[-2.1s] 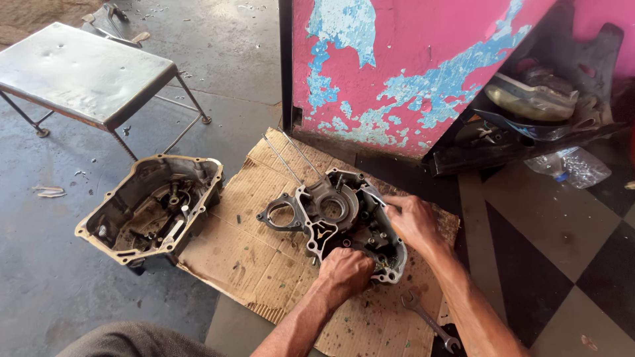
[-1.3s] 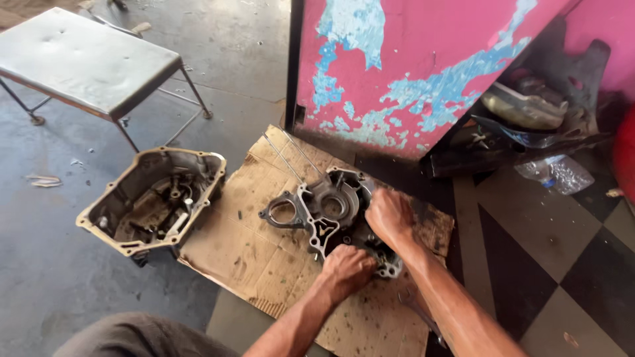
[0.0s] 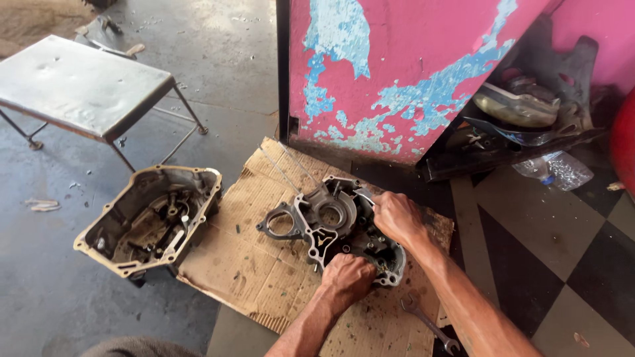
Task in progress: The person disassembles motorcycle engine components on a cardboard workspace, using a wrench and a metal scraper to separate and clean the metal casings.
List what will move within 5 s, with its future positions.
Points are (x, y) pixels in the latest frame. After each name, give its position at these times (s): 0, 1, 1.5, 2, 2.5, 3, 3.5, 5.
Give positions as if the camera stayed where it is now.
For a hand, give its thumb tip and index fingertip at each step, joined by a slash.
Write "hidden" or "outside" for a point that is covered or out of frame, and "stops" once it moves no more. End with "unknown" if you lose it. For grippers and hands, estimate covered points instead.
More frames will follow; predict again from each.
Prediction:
flat metal scraper: (368, 197) (384, 217) (389, 221) (389, 222) (380, 212) (379, 213) (376, 209) (370, 202)
right hand: (378, 207)/(374, 198) (400, 228)/(395, 218) (399, 228)/(394, 218) (407, 234)/(402, 224) (391, 216)/(386, 210) (394, 222)/(389, 213) (387, 214)/(382, 207) (379, 209)/(376, 199)

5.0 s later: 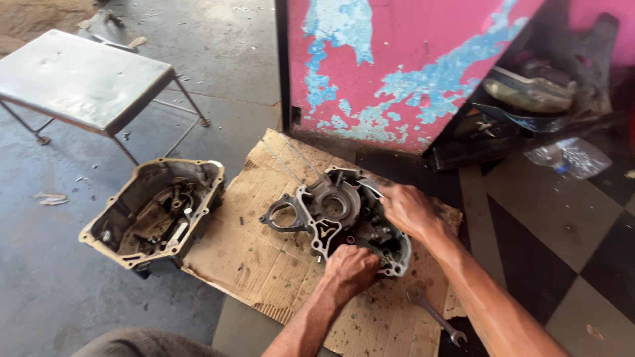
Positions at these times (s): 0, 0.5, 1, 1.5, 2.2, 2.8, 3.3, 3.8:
flat metal scraper: (374, 189) (415, 215) (426, 243) (415, 249) (403, 223) (400, 215) (401, 214) (398, 209)
left hand: (371, 265)/(362, 273) (377, 276)/(366, 270) (393, 291)/(382, 253) (404, 278)/(390, 259) (403, 280)/(390, 270) (402, 278)/(392, 268) (395, 277)/(392, 267) (401, 278)/(391, 268)
right hand: (383, 196)/(380, 186) (419, 234)/(425, 220) (431, 261)/(433, 245) (428, 266)/(425, 256) (418, 235)/(414, 227) (413, 225)/(412, 240) (419, 229)/(414, 222) (416, 219)/(414, 214)

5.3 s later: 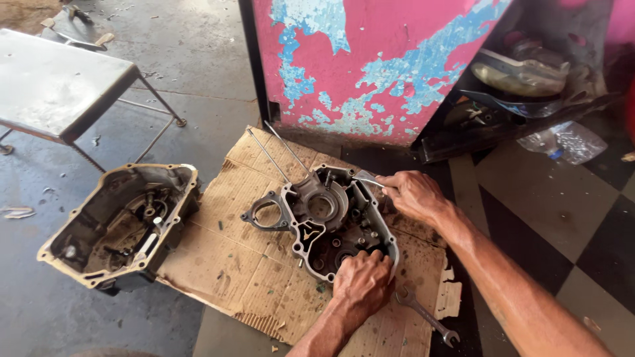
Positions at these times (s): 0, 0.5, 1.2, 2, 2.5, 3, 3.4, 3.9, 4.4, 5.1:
engine crankcase half with two long studs: (332, 220) (330, 225) (333, 227) (329, 247) (316, 230) (321, 229) (325, 231) (323, 231) (320, 228) (316, 230)
flat metal scraper: (371, 181) (367, 185) (401, 225) (393, 242) (392, 255) (404, 266) (399, 263) (396, 250) stops
left hand: (385, 282)/(382, 265) (391, 286)/(379, 272) (394, 294)/(379, 270) (295, 267)/(291, 235) (275, 210)/(285, 190) (342, 278)/(346, 248) (337, 281)/(341, 265) (344, 275)/(344, 260) (336, 277)/(339, 263) (340, 276)/(336, 268)
right hand: (387, 190)/(379, 178) (376, 193)/(373, 180) (401, 236)/(402, 243) (389, 251)/(396, 270) (384, 261)/(381, 264) (414, 281)/(404, 279) (404, 284)/(402, 266) (408, 269)/(403, 256) (406, 273)/(405, 257) (404, 268)/(400, 257)

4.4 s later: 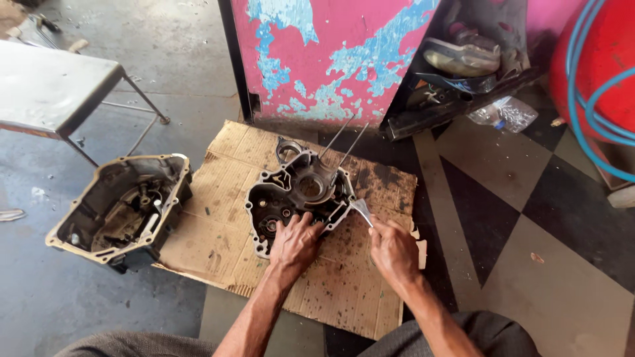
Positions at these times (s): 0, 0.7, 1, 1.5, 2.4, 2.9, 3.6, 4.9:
right hand: (375, 232)/(374, 219) (373, 228)/(370, 220) (377, 224)/(374, 217) (377, 227)/(372, 214) (369, 233)/(368, 222) (366, 228)/(367, 220) (385, 212)/(377, 204) (373, 231)/(371, 221)

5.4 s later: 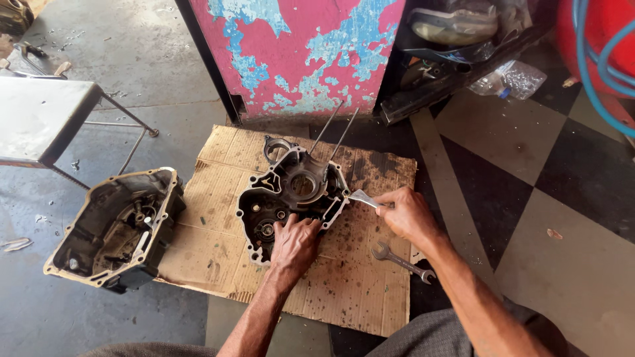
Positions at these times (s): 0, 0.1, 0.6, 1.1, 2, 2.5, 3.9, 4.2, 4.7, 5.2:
flat metal scraper: (366, 199) (367, 199) (367, 191) (371, 208) (360, 203) (364, 200) (365, 212) (386, 185) (366, 208) (369, 196)
right hand: (383, 213)/(378, 208) (381, 206)/(375, 201) (384, 198)/(374, 187) (381, 225)/(378, 210) (374, 213)/(367, 207) (380, 211)/(373, 203) (372, 225)/(370, 213) (391, 201)/(389, 190) (368, 226)/(371, 210) (377, 208)/(372, 203)

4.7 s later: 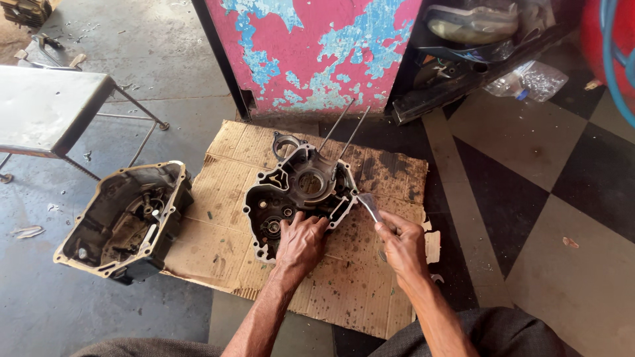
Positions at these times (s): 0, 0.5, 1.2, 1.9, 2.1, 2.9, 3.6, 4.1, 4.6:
right hand: (375, 228)/(379, 212) (384, 210)/(380, 205) (373, 232)/(374, 217) (369, 222)/(370, 212) stops

